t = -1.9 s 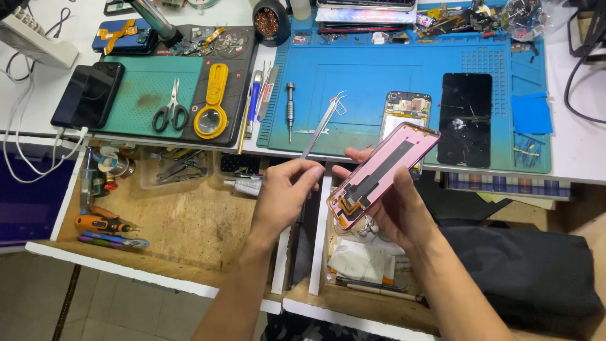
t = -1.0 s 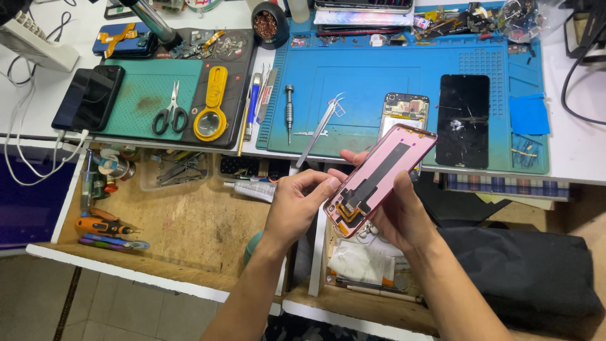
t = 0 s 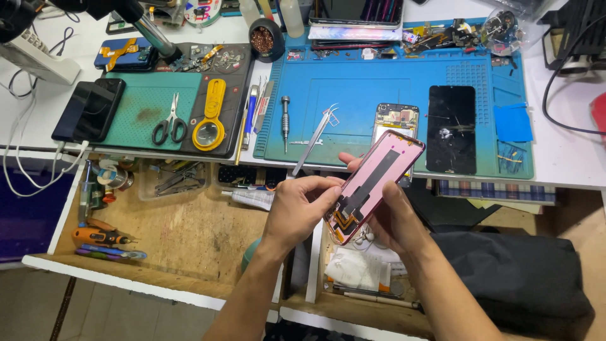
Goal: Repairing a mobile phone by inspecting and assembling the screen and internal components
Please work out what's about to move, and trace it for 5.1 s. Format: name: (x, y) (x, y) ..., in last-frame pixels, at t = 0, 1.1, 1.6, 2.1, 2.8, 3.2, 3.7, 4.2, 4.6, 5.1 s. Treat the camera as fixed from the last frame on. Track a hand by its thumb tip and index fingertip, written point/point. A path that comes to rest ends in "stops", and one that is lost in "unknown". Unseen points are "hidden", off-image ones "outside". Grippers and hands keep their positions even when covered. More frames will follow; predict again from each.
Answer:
pink phone back cover: (375, 187) (437, 164) (431, 165) (409, 174) (403, 184) (399, 186) (391, 179) (393, 181) (393, 180) (395, 173)
left hand: (340, 190)/(347, 185) (357, 157)/(357, 156) (356, 153)/(353, 157) (351, 143)/(352, 145) (347, 152)/(347, 152) (342, 154)/(347, 155) (354, 171)/(354, 169) (358, 169)/(356, 172) (357, 169)/(357, 171) (334, 148)/(331, 149)
right hand: (393, 183)/(352, 166) (488, 162)/(409, 137) (478, 161)/(402, 139) (448, 166)/(381, 146) (455, 179)/(368, 157) (452, 176)/(365, 159) (412, 188)/(365, 153) (407, 202)/(366, 154) (413, 195)/(366, 153) (436, 170)/(371, 148)

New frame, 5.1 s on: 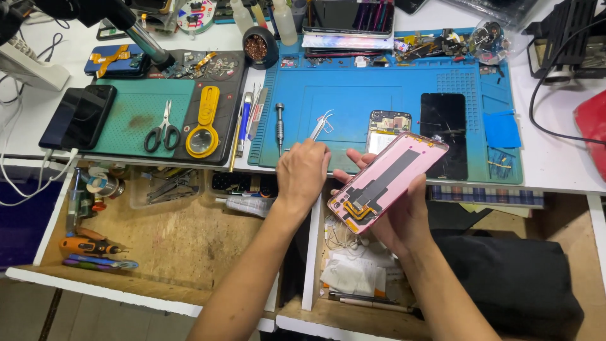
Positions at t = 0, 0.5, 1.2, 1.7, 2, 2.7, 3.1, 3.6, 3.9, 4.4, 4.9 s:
pink phone back cover: (388, 182) (404, 186) (416, 190) (381, 187) (373, 183) (378, 183) (379, 186) (376, 188) (373, 189) stops
left hand: (327, 156)/(324, 157) (328, 161)/(317, 161) (312, 152)/(310, 152) (311, 152)/(308, 155) (329, 176)/(334, 179) (332, 179)/(336, 180) (338, 180)/(337, 182) (345, 182)/(344, 184) (346, 185)/(345, 183) (342, 187)/(342, 184) (344, 182)/(343, 187)
right hand: (428, 178)/(364, 156) (460, 176)/(372, 157) (421, 183)/(397, 173) (429, 189)/(348, 163) (397, 189)/(349, 159) (401, 186)/(355, 159) (399, 192)/(356, 163) (388, 204)/(353, 165) (383, 208)/(348, 164) (389, 197)/(346, 167) (382, 207)/(349, 168)

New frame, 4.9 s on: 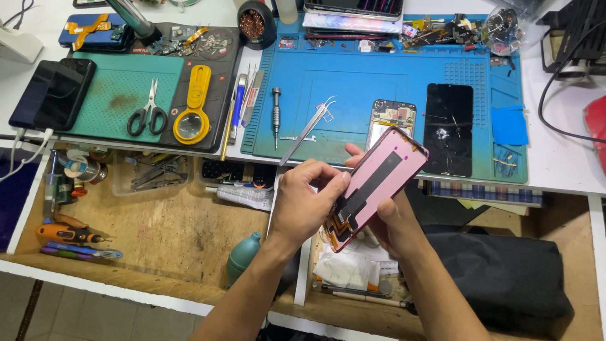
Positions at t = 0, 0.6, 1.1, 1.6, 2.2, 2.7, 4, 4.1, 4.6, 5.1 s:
pink phone back cover: (375, 188) (382, 184) (380, 186) (384, 176) (383, 176) (385, 179) (359, 168) (357, 167) (358, 172) (359, 175)
left hand: (346, 175)/(345, 181) (343, 175)/(346, 176) (344, 179)/(346, 177) (302, 152)/(320, 141) (296, 175)/(311, 181) (296, 166)/(310, 177) (333, 180)/(333, 181) (330, 180)/(330, 185) stops
right hand: (389, 206)/(352, 161) (411, 187)/(356, 159) (412, 191)/(354, 159) (430, 166)/(355, 149) (434, 165)/(351, 153) (433, 171)/(373, 129) (366, 174)/(339, 157) (364, 176)/(339, 158) (368, 167)/(339, 159) (369, 173)/(341, 162)

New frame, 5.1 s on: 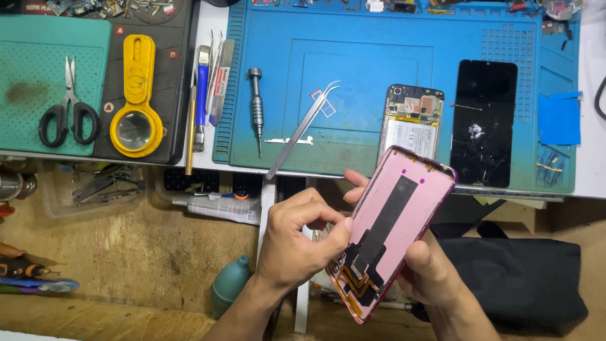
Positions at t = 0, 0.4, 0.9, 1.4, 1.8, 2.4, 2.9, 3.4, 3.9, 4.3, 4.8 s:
pink phone back cover: (391, 232) (390, 237) (391, 237) (403, 230) (406, 231) (390, 242) (388, 245) (388, 246) stops
left hand: (346, 220)/(344, 229) (346, 217)/(337, 235) (344, 216)/(339, 231) (344, 225)/(343, 232) (346, 222)/(345, 229) (343, 221)/(349, 220) (344, 220)/(342, 224) (341, 223)/(352, 224) (341, 224)/(347, 229) (342, 222)/(347, 230) (338, 229)/(347, 230)
right hand: (418, 252)/(355, 194) (417, 261)/(353, 197) (423, 255)/(355, 195) (425, 248)/(361, 190) (438, 253)/(365, 191) (414, 274)/(355, 195) (417, 268)/(350, 203) (411, 278)/(352, 199) (405, 289)/(347, 200) (394, 298)/(350, 198) (398, 307)/(346, 205)

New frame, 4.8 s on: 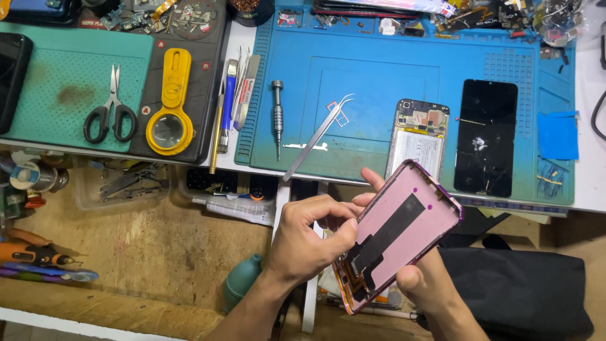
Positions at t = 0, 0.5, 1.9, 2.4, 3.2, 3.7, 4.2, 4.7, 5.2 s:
pink phone back cover: (395, 235) (393, 239) (390, 237) (389, 239) (391, 221) (390, 223) (394, 223) (400, 226) (397, 235)
left hand: (351, 223)/(359, 224) (353, 222)/(356, 224) (351, 220)/(356, 225) (350, 221)/(355, 227) (349, 223)/(356, 225) (346, 225)/(353, 231) (350, 221)/(356, 226) (349, 222)/(358, 226) (347, 233)/(354, 238)
right hand: (407, 278)/(359, 200) (399, 289)/(359, 200) (402, 276)/(357, 201) (403, 276)/(356, 204) (416, 226)/(359, 196) (408, 230)/(357, 197) (425, 230)/(361, 197) (436, 236)/(367, 195) (452, 255)/(366, 187)

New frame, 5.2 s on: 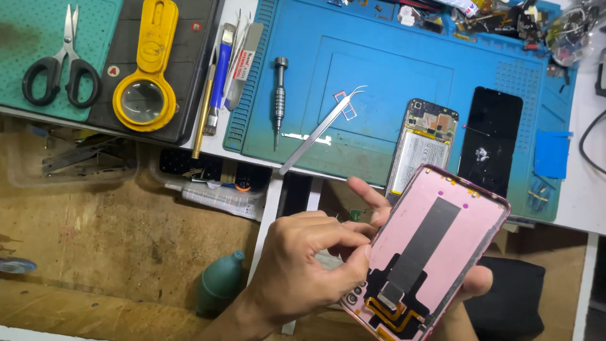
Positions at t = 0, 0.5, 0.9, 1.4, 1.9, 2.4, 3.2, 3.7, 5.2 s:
pink phone back cover: (424, 256) (419, 255) (420, 260) (425, 280) (509, 263) (455, 300) (287, 239) (327, 223) (327, 218)
opened phone body with exposed battery: (422, 151) (422, 151) (422, 151) (422, 151) (422, 151) (422, 151) (422, 151) (422, 151) (407, 163)
left hand: (361, 246)/(369, 253) (361, 248)/(359, 261) (358, 246)/(364, 251) (364, 240)/(368, 250) (341, 231)/(347, 167) outside/(406, 245) (236, 223)/(320, 165) (288, 180)/(361, 178) (333, 215)/(359, 183)
right hand: (489, 285)/(388, 197) (487, 274)/(377, 187) (477, 294)/(381, 198) (473, 340)/(381, 190) (574, 318)/(485, 197) outside/(438, 223) (389, 249)/(391, 215) (448, 221)/(445, 201) (416, 196)/(400, 206)

